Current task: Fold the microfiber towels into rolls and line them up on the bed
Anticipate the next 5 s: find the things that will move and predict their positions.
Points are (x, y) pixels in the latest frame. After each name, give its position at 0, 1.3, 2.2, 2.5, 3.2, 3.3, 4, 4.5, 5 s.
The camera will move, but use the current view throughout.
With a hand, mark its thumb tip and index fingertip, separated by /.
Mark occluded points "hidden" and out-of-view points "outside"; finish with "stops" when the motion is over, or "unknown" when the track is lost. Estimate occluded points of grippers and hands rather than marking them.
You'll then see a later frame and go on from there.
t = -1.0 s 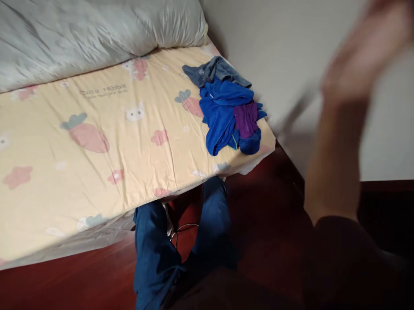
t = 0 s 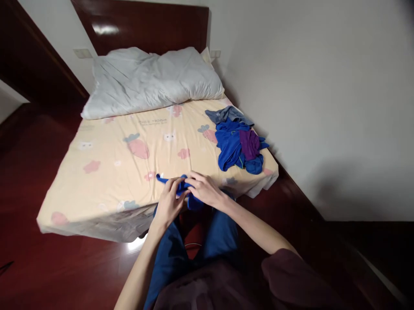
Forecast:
blue microfiber towel: (183, 187) (161, 216) (135, 157) (140, 152) (154, 178) stops
left hand: (186, 191)/(184, 180) (68, 211)/(52, 218) (13, 152)/(20, 151) (50, 180)/(60, 176) (113, 208)/(116, 204) (127, 196)/(129, 189) (110, 195)/(102, 188) (127, 171)/(122, 165) (115, 182)/(111, 180)
right hand: (190, 184)/(183, 183) (210, 213)/(224, 210) (202, 131)/(206, 131) (207, 150)/(202, 149) (202, 185)/(197, 181) (181, 183)/(178, 176) (197, 171)/(200, 164) (168, 161)/(170, 155) (183, 150)/(181, 147)

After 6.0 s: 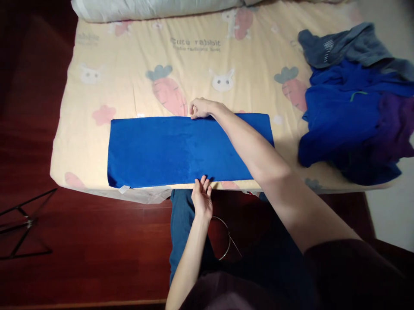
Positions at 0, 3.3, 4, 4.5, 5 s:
blue microfiber towel: (192, 150) (215, 142) (212, 146) (212, 146) (216, 144)
left hand: (197, 180)/(201, 177) (183, 177)/(181, 176) (176, 124)/(175, 124) (185, 106)/(182, 108) (200, 121)/(194, 107)
right hand: (186, 121)/(190, 115) (255, 176)/(257, 171) (250, 125)/(248, 124) (234, 104)/(235, 105) (233, 117)/(233, 105)

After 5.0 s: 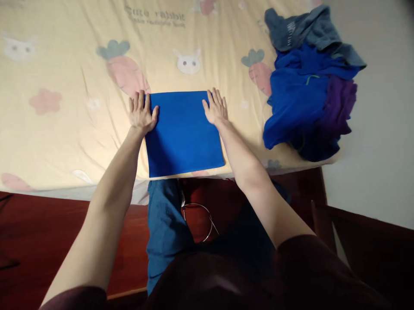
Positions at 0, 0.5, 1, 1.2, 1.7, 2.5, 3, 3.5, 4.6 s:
blue microfiber towel: (184, 133) (184, 133) (183, 133) (183, 133) (184, 137) (184, 138) (184, 138) (183, 137) (185, 144)
left hand: (163, 107)/(155, 92) (166, 181)/(167, 163) (152, 174)/(160, 165) (152, 175)/(160, 164) (151, 166)/(151, 166) (153, 172)/(158, 166) (160, 175)/(160, 160) (150, 167)/(151, 162) (155, 171)/(159, 164)
right hand: (199, 103)/(199, 91) (214, 170)/(208, 156) (223, 166)/(212, 159) (223, 164)/(213, 156) (222, 155)/(225, 160) (221, 158)/(216, 152) (221, 162)/(212, 152) (223, 153)/(221, 152) (221, 159)/(213, 155)

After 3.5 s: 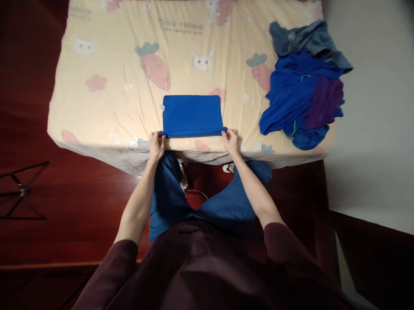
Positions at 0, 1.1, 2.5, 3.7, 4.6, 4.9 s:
blue microfiber towel: (192, 117) (193, 122) (193, 128) (193, 133) stops
left hand: (164, 136)/(165, 133) (167, 138)/(171, 135) (165, 135)/(162, 132) (163, 133)/(161, 130) (178, 139)/(177, 128) (177, 133)/(178, 126)
right hand: (223, 132)/(221, 133) (221, 137)/(215, 134) (222, 131)/(223, 130) (223, 130)/(223, 135) (211, 141)/(211, 131) (217, 138)/(219, 141)

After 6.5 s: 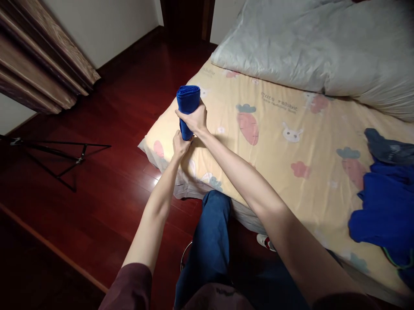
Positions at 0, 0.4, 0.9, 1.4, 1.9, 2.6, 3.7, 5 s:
purple microfiber towel: outside outside outside outside outside outside outside (249, 281)
left hand: (192, 136)/(186, 134) (192, 137)/(178, 127) (234, 241)/(239, 234) (249, 235)/(250, 232) (252, 239)/(251, 238) outside/(379, 281) outside unknown
right hand: (171, 106)/(183, 98) (177, 113)/(193, 93) (278, 204)/(286, 197) outside outside unknown

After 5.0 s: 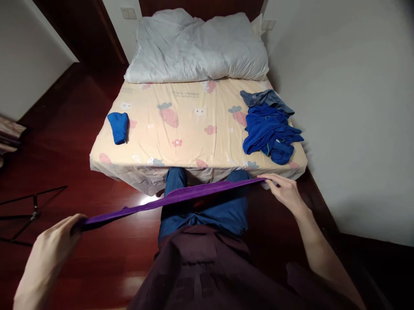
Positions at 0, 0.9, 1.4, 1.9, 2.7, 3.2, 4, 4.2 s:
purple microfiber towel: (176, 197) (181, 106) (184, 129) (186, 135) stops
right hand: (266, 179)/(257, 177) (274, 84)/(277, 84) (237, 142)/(235, 140) (239, 153)/(238, 151) (178, 153)/(178, 146) (207, 160)/(202, 158) (180, 148)/(180, 140) (191, 148)/(192, 141)

